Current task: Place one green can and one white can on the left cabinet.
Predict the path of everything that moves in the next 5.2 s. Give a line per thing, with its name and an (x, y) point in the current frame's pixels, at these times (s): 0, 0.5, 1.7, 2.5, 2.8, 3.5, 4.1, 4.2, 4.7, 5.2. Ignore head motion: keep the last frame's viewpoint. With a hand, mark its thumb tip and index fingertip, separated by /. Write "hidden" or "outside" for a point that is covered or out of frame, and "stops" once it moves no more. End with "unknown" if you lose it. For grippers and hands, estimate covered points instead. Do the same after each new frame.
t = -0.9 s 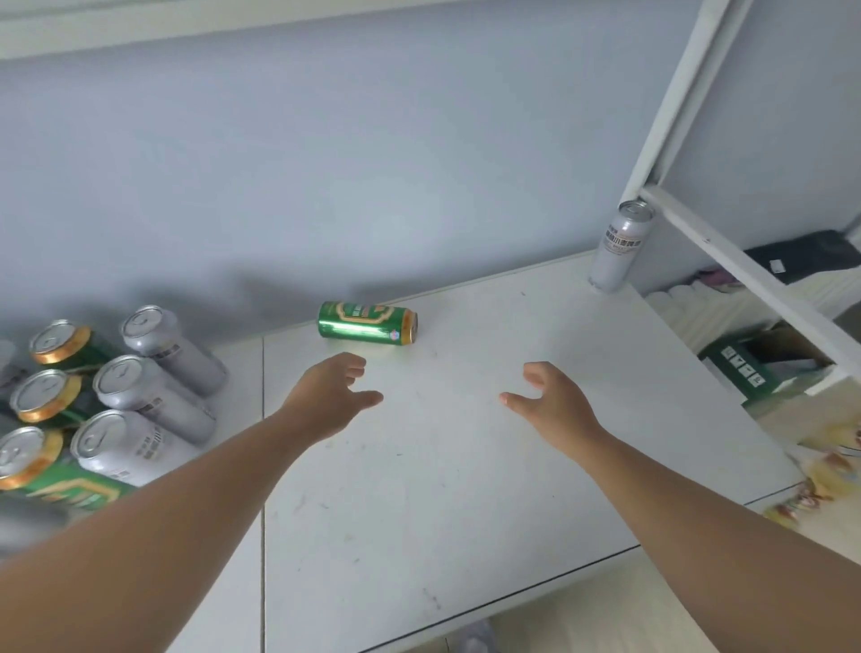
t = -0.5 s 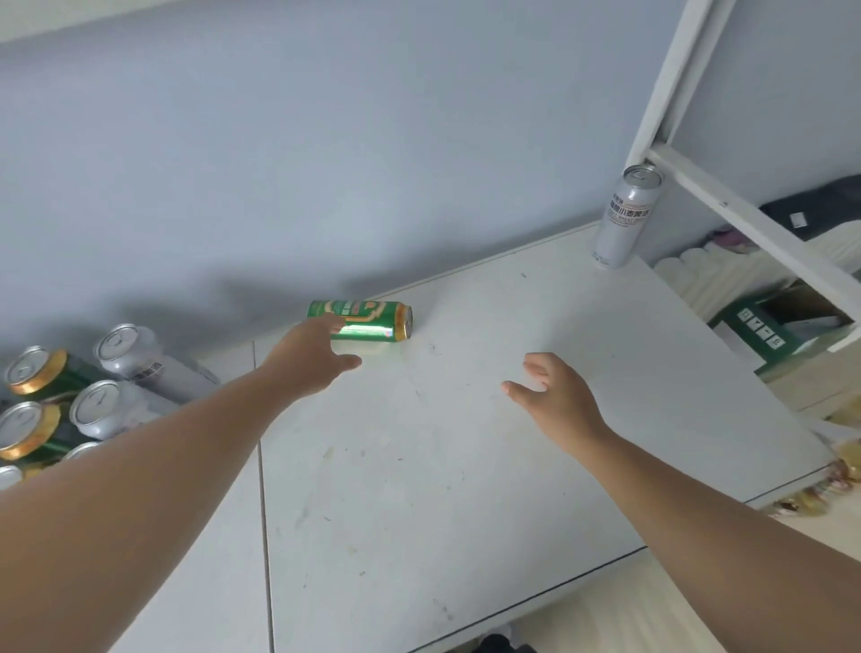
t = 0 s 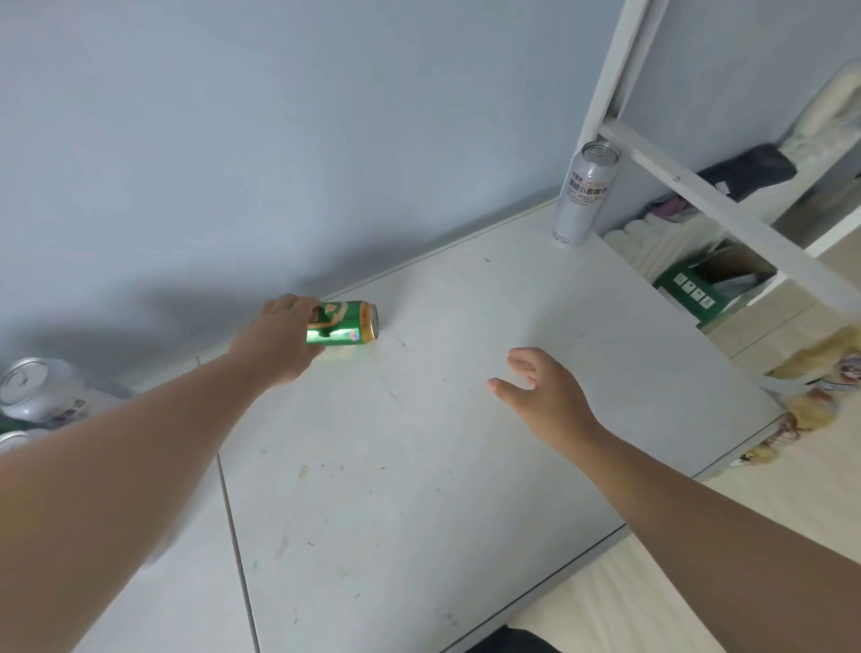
green beer can with gold rim: (330, 323) (329, 357) (329, 360) (236, 427) (178, 517) outside outside outside outside outside
white beer can: (585, 194) (585, 194) (571, 197) (359, 316) (298, 400) outside outside outside outside (102, 636)
left hand: (321, 346)/(316, 303) (331, 380)/(328, 350) (339, 342)/(320, 343) (257, 429)/(212, 408) (198, 528)/(151, 505) outside outside outside outside outside
right hand: (492, 380)/(510, 353) (472, 370)/(489, 348) (543, 209)/(577, 206) (349, 350)/(368, 317) (290, 438)/(312, 394) outside/(151, 645) outside/(97, 650) outside/(94, 648) outside/(100, 645) outside/(165, 593)

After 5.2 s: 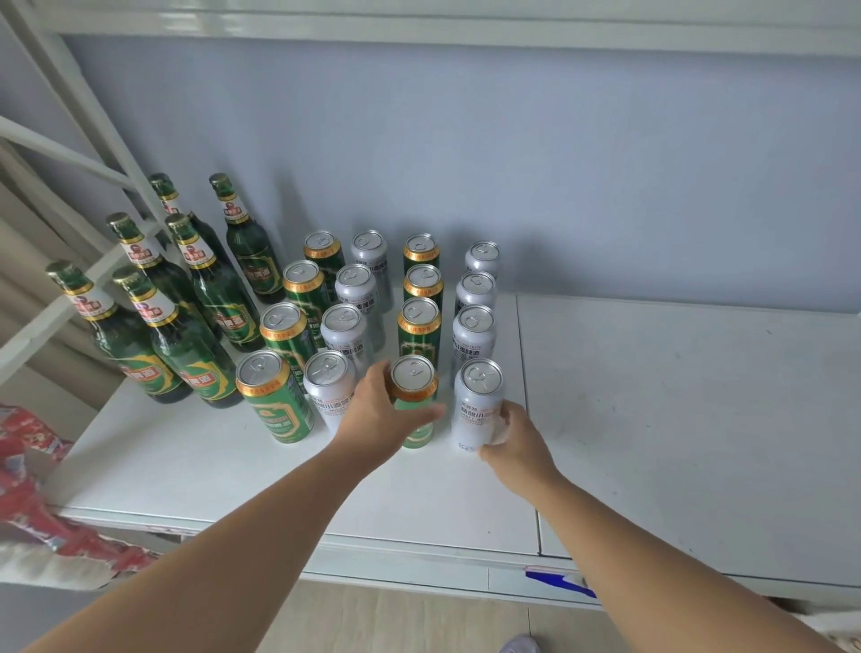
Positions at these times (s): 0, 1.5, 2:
left hand: (439, 407)/(405, 373) (441, 285)/(421, 275) (439, 287)/(421, 277)
right hand: (482, 444)/(494, 410) (463, 296)/(469, 277) (470, 263)/(493, 264)

